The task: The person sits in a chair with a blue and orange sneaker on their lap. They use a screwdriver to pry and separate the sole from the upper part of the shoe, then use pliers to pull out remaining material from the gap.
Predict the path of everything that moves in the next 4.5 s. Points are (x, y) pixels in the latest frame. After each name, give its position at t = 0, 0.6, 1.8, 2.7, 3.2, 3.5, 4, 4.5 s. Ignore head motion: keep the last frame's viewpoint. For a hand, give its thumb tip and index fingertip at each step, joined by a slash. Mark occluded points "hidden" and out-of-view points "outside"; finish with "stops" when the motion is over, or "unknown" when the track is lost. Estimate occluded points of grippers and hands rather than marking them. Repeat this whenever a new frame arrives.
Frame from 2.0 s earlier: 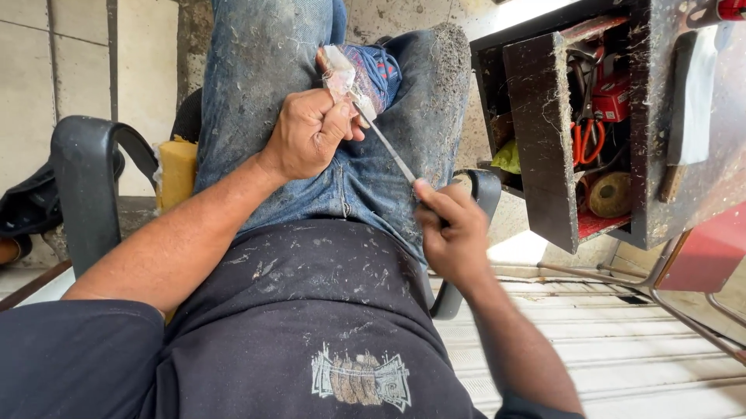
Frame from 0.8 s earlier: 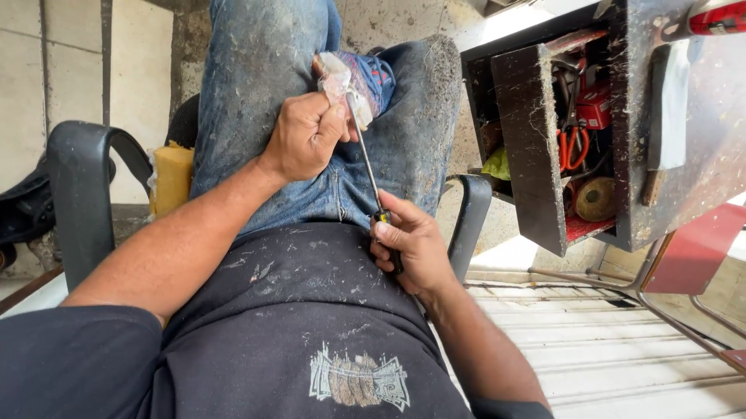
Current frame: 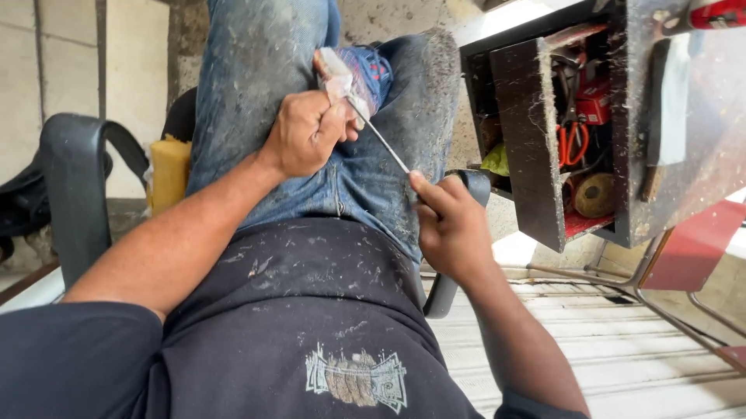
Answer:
blue and orange sneaker: (357, 81) (386, 76) (371, 89) (404, 66) (386, 69) (373, 101) (368, 108) (369, 106)
screwdriver with black and yellow handle: (403, 169) (390, 221) (390, 221) (378, 218) (462, 170) (453, 157) (473, 150) (466, 149)
left hand: (345, 106)/(339, 144) (360, 95)/(344, 102) (392, 56)/(374, 74) (412, 72)/(406, 55) (419, 18)/(397, 38) (414, 59)/(397, 72) (422, 92)/(396, 90) (382, 113)/(383, 85)
right hand: (418, 202)/(411, 181) (411, 172)/(434, 128) (395, 62)/(392, 76) (388, 234)/(395, 217) (472, 227)/(478, 192) (468, 200)/(469, 174) (505, 180)/(495, 160) (496, 171)/(483, 157)

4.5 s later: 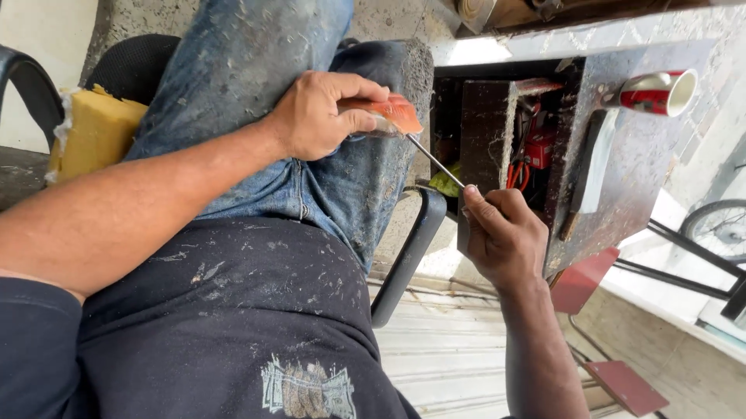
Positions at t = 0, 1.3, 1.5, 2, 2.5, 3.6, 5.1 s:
blue and orange sneaker: (367, 115) (371, 123) (365, 125) (369, 126) (378, 121) (373, 108) (387, 114)
screwdriver with black and yellow handle: (452, 178) (424, 174) (419, 196) (424, 218) (427, 206) (330, 221) (330, 221)
left hand: (380, 125)/(386, 98) (381, 148)/(383, 126) (378, 165)/(383, 148) (380, 167)/(382, 149) (384, 131)/(378, 121) (388, 126)/(387, 114) (413, 103)/(397, 90)
right hand: (473, 203)/(466, 189) (443, 211)/(438, 189) (439, 233)/(434, 212) (450, 253)/(438, 231) (437, 248)/(440, 233) (414, 88)/(412, 111) (423, 101)/(425, 92)

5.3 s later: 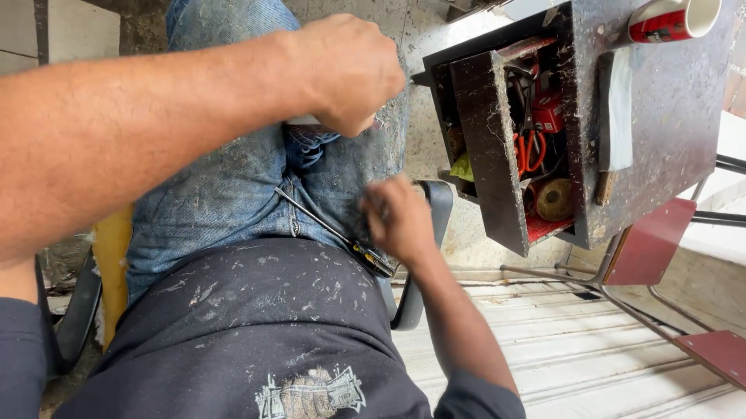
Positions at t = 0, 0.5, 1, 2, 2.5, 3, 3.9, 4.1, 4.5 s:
blue and orange sneaker: (321, 122) (312, 100) (298, 128) (297, 143) (296, 136) (296, 137) (312, 116) (327, 101) (324, 108)
screwdriver with black and yellow handle: (336, 233) (347, 240) (355, 227) (368, 215) (367, 207) (360, 193) (351, 178) (362, 172) (363, 171)
left hand: (369, 95)/(360, 84) (339, 65)/(304, 79) (285, 172)/(270, 199) (301, 202)/(278, 215) (301, 203)/(280, 214) (298, 200)/(270, 215) (308, 80)/(288, 91) (321, 74)/(301, 83) (332, 80)/(323, 89)
right hand: (368, 197)/(370, 188) (370, 262)/(375, 251) (379, 266)/(375, 237) (411, 247)/(372, 222) (409, 238)/(367, 215) (404, 208)/(363, 191) (375, 224)/(374, 192) (377, 217)/(380, 184) (389, 209)/(383, 182)

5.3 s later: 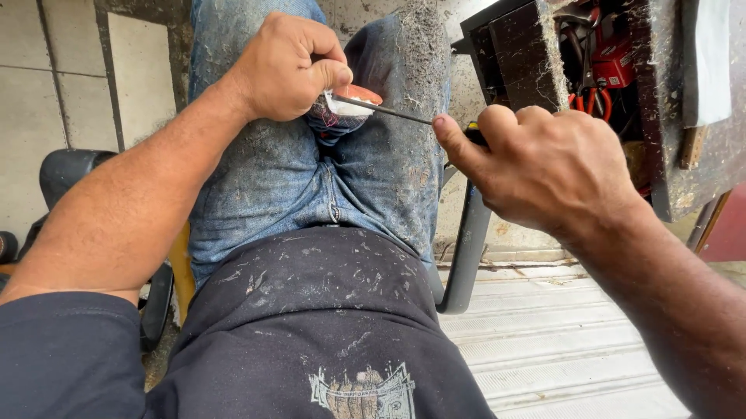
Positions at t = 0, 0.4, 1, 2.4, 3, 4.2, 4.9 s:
blue and orange sneaker: (343, 107) (337, 108) (331, 107) (298, 100) (319, 115) (334, 104) (329, 101)
screwdriver with black and yellow handle: (424, 121) (399, 169) (446, 159) (368, 185) (384, 213) (409, 184) (384, 189)
left hand: (347, 71)/(340, 86) (350, 71)/(344, 84) (347, 81)/(338, 90) (243, 75)/(250, 97) (309, 144)/(302, 162) (339, 138)/(341, 166) (336, 135)/(336, 162)
right hand: (484, 154)/(437, 115) (427, 195)/(407, 179) (479, 197)/(463, 169) (398, 235)/(390, 204) (406, 248)/(395, 215) (434, 221)/(410, 199) (412, 218)/(392, 191)

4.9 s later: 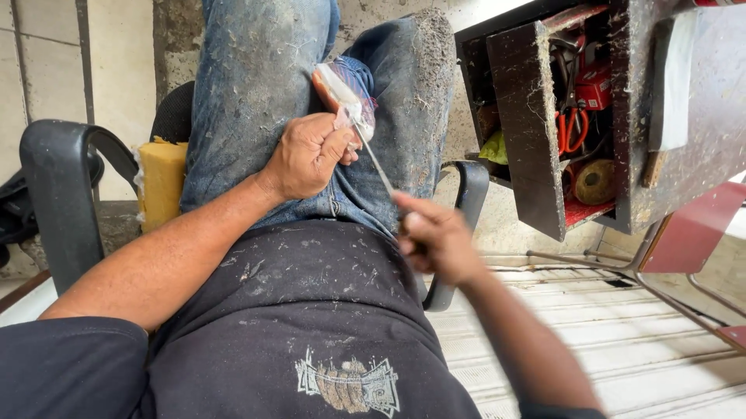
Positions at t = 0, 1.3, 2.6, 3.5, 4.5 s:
blue and orange sneaker: (346, 95) (370, 99) (372, 98) (379, 89) (354, 82)
screwdriver with black and yellow handle: (388, 186) (382, 206) (382, 206) (382, 206) (436, 181)
left hand: (350, 130)/(346, 156) (378, 82)/(353, 81) (374, 72)/(361, 85) (380, 74)/(361, 87) (351, 63)/(315, 99)
right hand: (414, 215)/(397, 188) (387, 89)/(376, 71) (385, 83)/(366, 79) (405, 92)/(399, 79) (436, 223)/(431, 192)

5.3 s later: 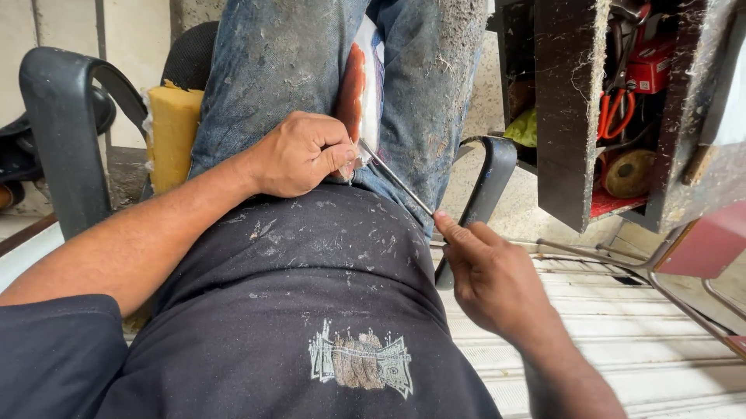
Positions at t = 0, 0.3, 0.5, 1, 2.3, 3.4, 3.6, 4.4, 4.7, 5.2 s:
blue and orange sneaker: (362, 93) (359, 103) (356, 101) (350, 90) (380, 58) (380, 52) (377, 51) (377, 51) (378, 49) (367, 50)
screwdriver with black and yellow handle: (420, 203) (428, 193) (401, 204) (414, 149) (449, 119) (465, 81) (454, 94) (443, 101) (460, 93) (472, 48)
left hand: (362, 148)/(352, 167) (357, 151)/(342, 175) (350, 147)/(327, 167) (336, 148)/(313, 163) (403, 6)/(382, 28) outside/(378, 17) outside/(375, 10) outside/(373, 8) outside/(381, 14) outside/(374, 14)
right hand: (452, 248)/(431, 215) (474, 247)/(449, 202) (431, 245)/(420, 207) (468, 183)/(427, 143) (473, 154)/(457, 122) (488, 130)/(467, 92) (478, 136)/(454, 90) (469, 141)/(450, 104) (488, 129)/(459, 87) (499, 73)/(491, 44)

